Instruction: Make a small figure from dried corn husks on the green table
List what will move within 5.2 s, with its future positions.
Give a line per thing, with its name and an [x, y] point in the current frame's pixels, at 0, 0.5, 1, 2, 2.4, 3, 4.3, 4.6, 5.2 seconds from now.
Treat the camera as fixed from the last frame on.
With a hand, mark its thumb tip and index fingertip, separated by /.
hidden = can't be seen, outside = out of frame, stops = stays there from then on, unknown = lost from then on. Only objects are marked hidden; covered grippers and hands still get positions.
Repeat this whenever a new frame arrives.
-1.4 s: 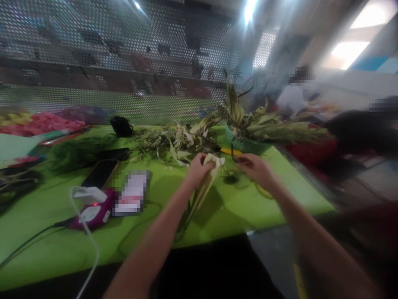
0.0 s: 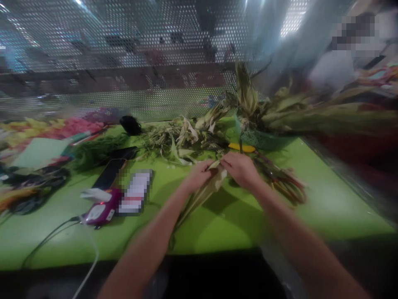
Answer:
long corn husk with curled tip: [201, 194] [201, 191] [203, 190] [215, 193] [211, 192] [201, 189] [203, 181] [200, 178] [200, 194]
small pale husk scrap: hidden hidden hidden hidden hidden [229, 156] [242, 151] [246, 149] [246, 149]
left hand: [216, 171]/[221, 169] [212, 166]/[214, 168] [215, 165]/[217, 168] [215, 163]/[216, 170] [210, 168]/[216, 165] [210, 161]/[209, 159] [203, 156]/[202, 157] [194, 152]/[193, 152] [214, 168]/[215, 162]
right hand: [221, 162]/[222, 167] [220, 163]/[220, 163] [221, 159]/[221, 163] [217, 168]/[222, 163] [225, 166]/[221, 160] [219, 162]/[219, 160] [231, 155]/[232, 152] [235, 152]/[237, 149] [236, 151]/[238, 148]

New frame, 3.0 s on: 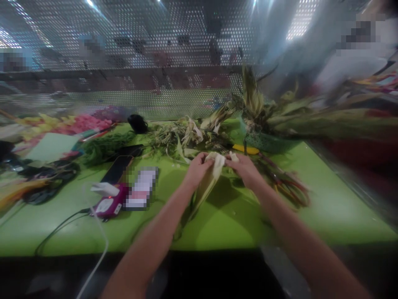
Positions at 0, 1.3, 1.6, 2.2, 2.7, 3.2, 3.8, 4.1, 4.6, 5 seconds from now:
long corn husk with curled tip: [206, 188] [207, 180] [204, 178] [204, 193] [202, 194] [203, 192] [204, 191] [206, 189] [206, 186] [206, 186]
wide pointed corn husk leaf: hidden [226, 167] [226, 167] [231, 166] [230, 161] [219, 145] [221, 145] [219, 149] [197, 139] [213, 139]
small pale husk scrap: [234, 157] [247, 152] [251, 151] [251, 150] [250, 150] [237, 156] [234, 158] [234, 166] [237, 164] hidden
left hand: [215, 161]/[214, 159] [208, 156]/[208, 156] [200, 152]/[198, 152] [219, 168]/[219, 162] [222, 179]/[223, 169] [218, 167]/[215, 159] [216, 163]/[213, 159] [217, 162]/[215, 158] [199, 153]/[196, 152] [207, 155]/[204, 153]
right hand: [224, 162]/[224, 160] [235, 156]/[237, 153] [240, 153]/[242, 151] [240, 152]/[243, 149] [238, 150]/[243, 151] [224, 164]/[227, 158] [226, 164]/[225, 159] [220, 164]/[224, 163] [222, 163]/[225, 163] [231, 162]/[231, 146]

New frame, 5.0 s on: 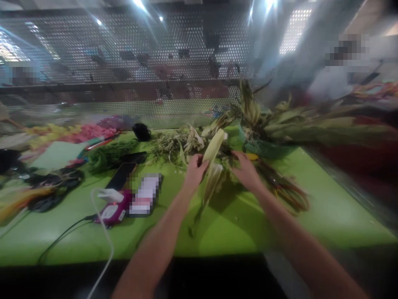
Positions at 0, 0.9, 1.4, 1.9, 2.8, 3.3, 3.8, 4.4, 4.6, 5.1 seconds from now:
wide pointed corn husk leaf: [214, 146] [221, 162] [214, 158] [219, 160] [218, 173] stops
narrow corn husk strip: hidden hidden [244, 181] [240, 193] stops
left hand: [208, 161]/[206, 159] [210, 163]/[210, 163] [205, 160]/[203, 161] [211, 163]/[207, 167] [215, 171]/[216, 172] [218, 173]/[219, 175] [218, 175]/[218, 178] [215, 175]/[215, 177] [218, 175]/[217, 178] [216, 173]/[215, 176]
right hand: [232, 168]/[231, 152] [229, 161]/[232, 168] [233, 159]/[236, 166] unknown

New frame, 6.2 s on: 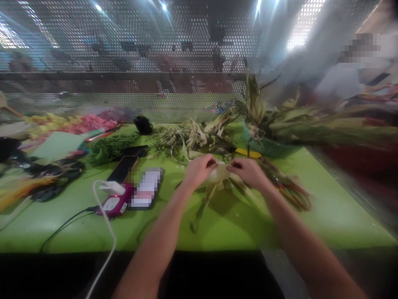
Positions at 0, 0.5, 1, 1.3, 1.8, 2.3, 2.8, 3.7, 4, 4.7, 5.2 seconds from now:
wide pointed corn husk leaf: [218, 173] [221, 170] [223, 165] [226, 163] [225, 158] [218, 156] [222, 148] [212, 158] [215, 160] [217, 156] [218, 156]
left hand: [217, 166]/[216, 165] [216, 161]/[215, 165] [211, 161]/[207, 165] [212, 167]/[208, 166] [205, 156]/[203, 158] [192, 147]/[190, 145] [215, 157]/[215, 164] [217, 166]/[216, 167] [217, 167]/[215, 168] [219, 167]/[218, 164] [219, 168]/[218, 163]
right hand: [229, 168]/[230, 171] [230, 163]/[234, 168] [240, 155]/[244, 159] [243, 151]/[244, 155] [244, 152]/[245, 154] [238, 158]/[242, 156] [236, 156]/[240, 156] [221, 168]/[223, 172] [224, 170]/[222, 170] stops

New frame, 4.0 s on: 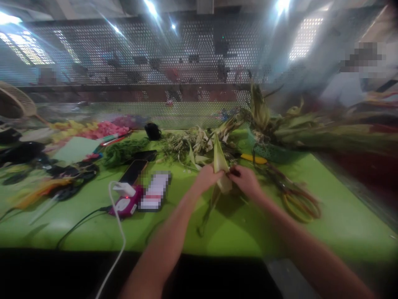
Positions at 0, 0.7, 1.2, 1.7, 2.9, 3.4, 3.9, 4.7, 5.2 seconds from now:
wide pointed corn husk leaf: [221, 164] [223, 161] [224, 161] [224, 161] [218, 158] [221, 156] [222, 158] stops
narrow corn husk strip: hidden hidden hidden hidden [247, 192] [244, 184] [240, 194] [239, 194] hidden
right hand: [229, 175]/[228, 174] [229, 172]/[229, 173] [229, 173]/[228, 173] [230, 175]/[229, 175] [241, 166]/[236, 160] [238, 162]/[236, 163] [229, 172]/[230, 172] stops

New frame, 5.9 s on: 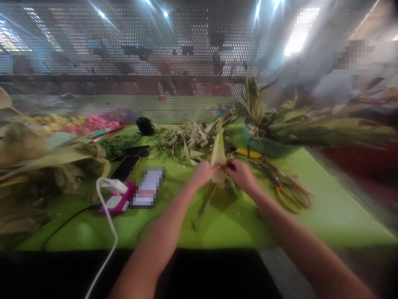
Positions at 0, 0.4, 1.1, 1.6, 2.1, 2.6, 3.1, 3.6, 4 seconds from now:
wide pointed corn husk leaf: [218, 154] [219, 155] [220, 155] [219, 155] [219, 154] [219, 155] [218, 154] [222, 154] [226, 152]
right hand: [224, 168]/[224, 168] [225, 169]/[226, 170] [225, 167]/[225, 168] [225, 169]/[224, 169] [225, 168]/[225, 169] [224, 168]/[224, 168] [225, 166]/[225, 168] [225, 166]/[227, 168] [230, 161]/[233, 165]

